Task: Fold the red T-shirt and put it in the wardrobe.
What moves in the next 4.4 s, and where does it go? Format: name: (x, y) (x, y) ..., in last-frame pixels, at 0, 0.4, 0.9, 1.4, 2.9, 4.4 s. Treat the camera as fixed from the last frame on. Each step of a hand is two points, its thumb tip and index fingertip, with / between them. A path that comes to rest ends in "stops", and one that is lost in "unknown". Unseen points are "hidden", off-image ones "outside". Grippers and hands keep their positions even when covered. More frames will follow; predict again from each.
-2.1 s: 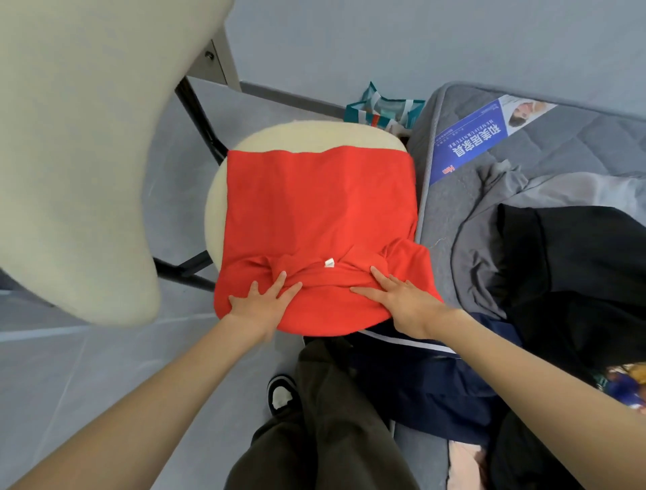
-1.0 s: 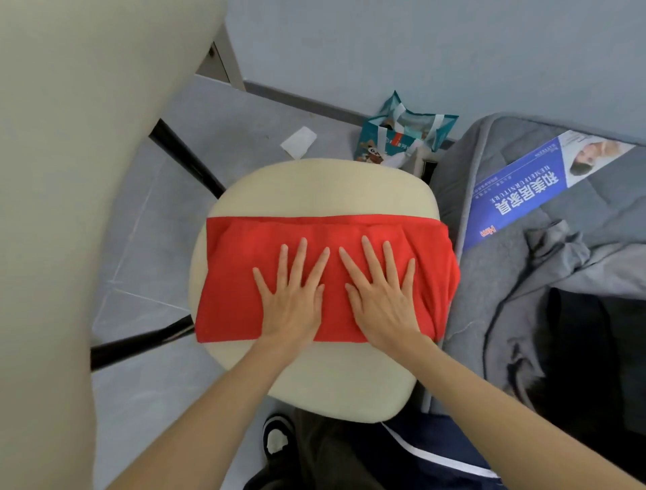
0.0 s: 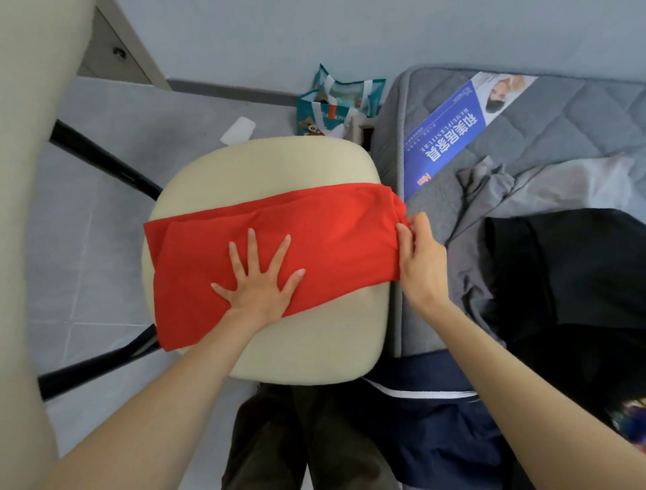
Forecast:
red T-shirt: (281, 255) (291, 256) (295, 264) (295, 282) (302, 247) (300, 245)
left hand: (301, 270)/(286, 236) (294, 251)/(280, 221) (283, 232)/(283, 204) (283, 228)/(250, 220) (252, 291)/(265, 283) (283, 221)/(276, 196)
right hand: (403, 224)/(406, 237) (420, 260)/(430, 268) (344, 272)/(372, 247) (331, 235)/(334, 244) (351, 299)/(358, 282) (317, 230)/(317, 198)

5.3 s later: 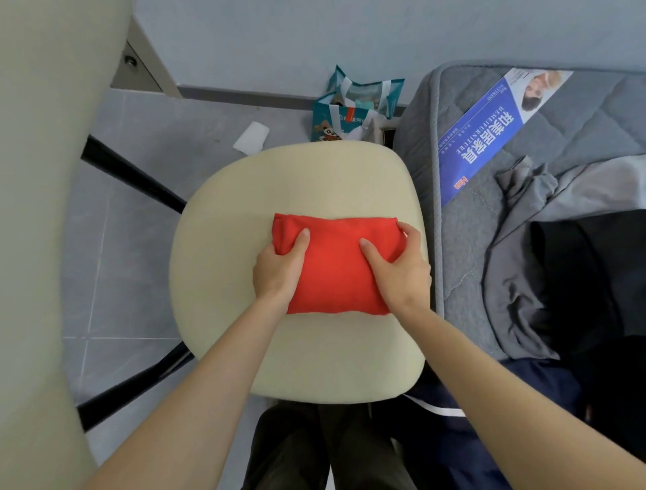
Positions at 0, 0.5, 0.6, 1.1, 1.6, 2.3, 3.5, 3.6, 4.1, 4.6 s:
red T-shirt: (336, 265) (356, 330) (360, 378) hidden hidden hidden hidden hidden hidden hidden
left hand: (304, 227)/(299, 241) (277, 278)/(270, 282) (264, 335)/(261, 321) unknown
right hand: (365, 237)/(400, 218) (419, 287)/(450, 248) (431, 340)/(457, 291) unknown

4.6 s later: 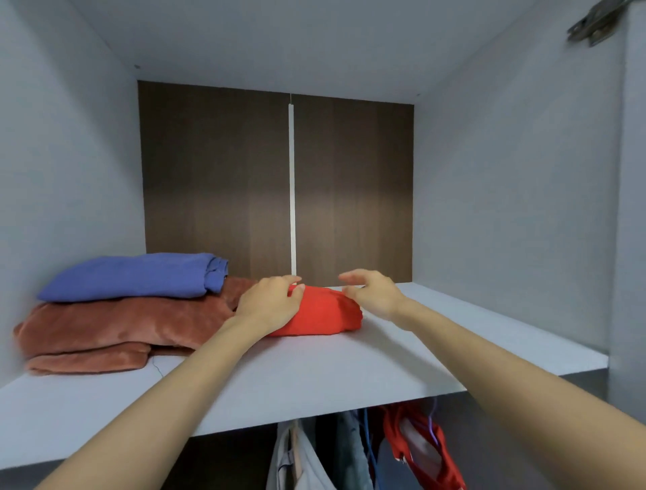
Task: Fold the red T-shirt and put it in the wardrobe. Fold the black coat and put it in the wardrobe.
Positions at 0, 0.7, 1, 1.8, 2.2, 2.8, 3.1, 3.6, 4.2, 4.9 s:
red T-shirt: (318, 311) (354, 359) (354, 359) hidden hidden hidden hidden hidden hidden hidden
left hand: (300, 282)/(300, 273) (526, 399)/(488, 331) outside unknown
right hand: (344, 288)/(336, 277) outside/(620, 387) outside unknown

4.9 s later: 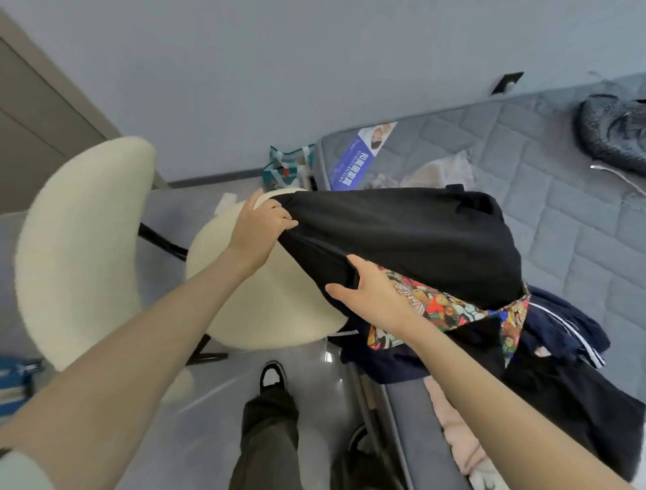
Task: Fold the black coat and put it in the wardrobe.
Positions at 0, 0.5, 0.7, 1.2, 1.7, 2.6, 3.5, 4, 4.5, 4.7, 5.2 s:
black coat with colorful bear print: (409, 253) (301, 255) (307, 263) (307, 263) (319, 276) (316, 276) (352, 234) (337, 229) (313, 253) (314, 253) (314, 245)
left hand: (259, 226)/(289, 221) (192, 257)/(222, 226) (248, 253)/(271, 226) (379, 270)/(382, 251) (399, 323)/(398, 289) (421, 279)/(406, 269) (420, 103)/(414, 115) (387, 103)/(386, 110) (359, 227)/(353, 233) (366, 254)/(353, 260) (378, 271)/(377, 264)
right hand: (325, 281)/(330, 269) (252, 278)/(248, 278) (323, 267)/(317, 263) (442, 260)/(428, 237) (465, 318)/(461, 304) (421, 293)/(449, 291) (459, 100)/(449, 111) (419, 111)/(420, 123) (393, 246)/(414, 244) (402, 268)/(414, 274) (429, 273)/(434, 291)

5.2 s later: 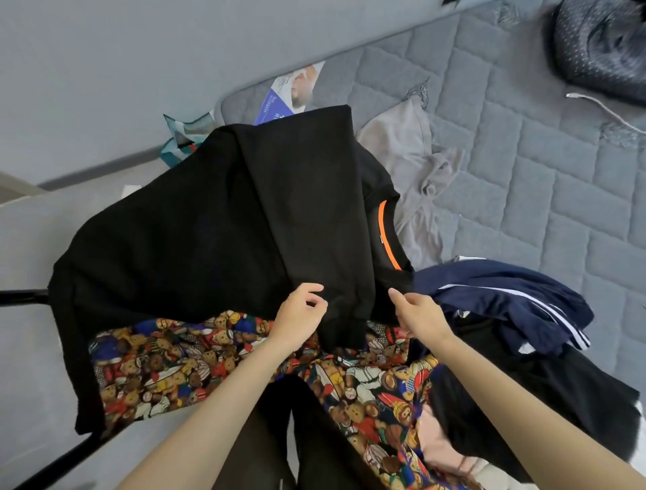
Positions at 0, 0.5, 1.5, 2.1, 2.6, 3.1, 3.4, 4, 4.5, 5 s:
black coat with colorful bear print: (242, 258) (252, 302) (321, 417) outside (236, 361) (216, 267) (230, 251) (238, 250) (266, 249) (254, 264)
left hand: (324, 298)/(322, 284) (363, 410)/(368, 392) outside outside (309, 364)/(334, 310) (264, 174)/(273, 151) (256, 169)/(247, 140) (282, 232)/(288, 211) (348, 206)/(391, 172) (308, 175)/(332, 165)
right hand: (391, 289)/(401, 315) (440, 395)/(440, 399) outside outside (433, 255)/(408, 250) (322, 71)/(311, 84) (307, 125)/(305, 115) (338, 217)/(337, 195) (376, 268)/(406, 251) (341, 276)/(344, 240)

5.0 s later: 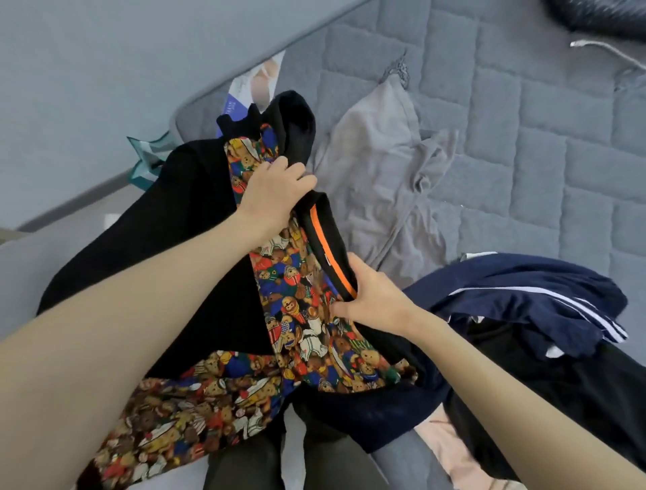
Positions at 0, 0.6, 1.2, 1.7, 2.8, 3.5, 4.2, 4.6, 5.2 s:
black coat with colorful bear print: (232, 303) (145, 332) (153, 344) (174, 344) (193, 318) (186, 323) (179, 299) (181, 310) (191, 310)
left hand: (278, 192)/(304, 177) (74, 307)/(96, 263) (153, 340)/(134, 299) (197, 278)/(236, 235) (116, 346)/(136, 312) (114, 224)/(103, 192) (69, 179)/(69, 177) (130, 256)/(106, 226) (226, 322)/(201, 295)
right hand: (329, 307)/(328, 263) (128, 399)/(135, 331) (210, 349)/(198, 326) (223, 360)/(238, 324) (219, 379)/(224, 352) (189, 283)/(190, 251) (167, 227)/(177, 214) (169, 298)/(160, 262) (262, 353)/(254, 312)

